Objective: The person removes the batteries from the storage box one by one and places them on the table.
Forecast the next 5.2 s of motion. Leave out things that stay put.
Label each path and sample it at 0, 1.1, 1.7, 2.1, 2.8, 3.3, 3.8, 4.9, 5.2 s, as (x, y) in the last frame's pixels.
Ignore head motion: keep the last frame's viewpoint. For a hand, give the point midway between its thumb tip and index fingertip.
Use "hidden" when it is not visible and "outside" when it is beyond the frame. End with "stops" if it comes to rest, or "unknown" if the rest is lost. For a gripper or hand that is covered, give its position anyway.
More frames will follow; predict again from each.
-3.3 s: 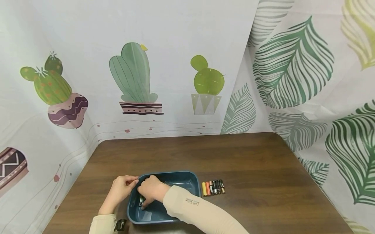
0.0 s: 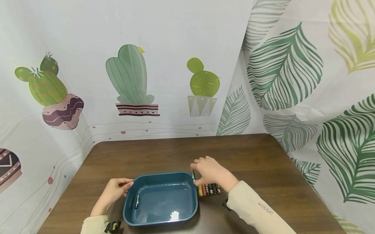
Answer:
green and black battery: (194, 176) (221, 182) (221, 186) stops
right hand: (193, 178) (222, 185) (221, 188) (221, 188) (215, 179) (195, 174) (178, 174) (141, 193) (141, 198)

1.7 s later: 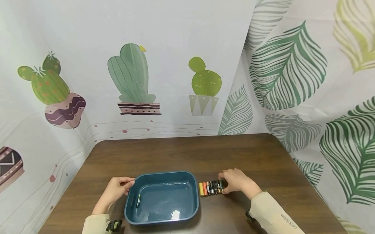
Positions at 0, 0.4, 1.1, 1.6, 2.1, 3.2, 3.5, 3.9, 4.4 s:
right hand: (222, 188) (223, 187) (216, 179) (197, 174) (179, 174) (142, 193) (142, 197) (142, 200) (141, 202)

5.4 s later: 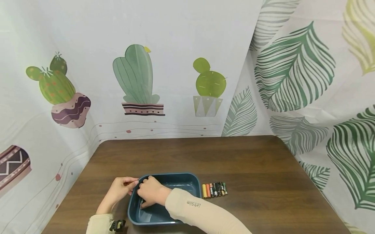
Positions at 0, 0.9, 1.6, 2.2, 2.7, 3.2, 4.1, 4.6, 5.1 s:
green and black battery: (142, 201) hidden (158, 190) (171, 180) (180, 179) (189, 177) (219, 176) (229, 186) (229, 188)
right hand: (141, 203) (148, 200) (157, 193) (169, 182) (179, 181) (189, 178) (219, 178) (230, 187) (229, 190)

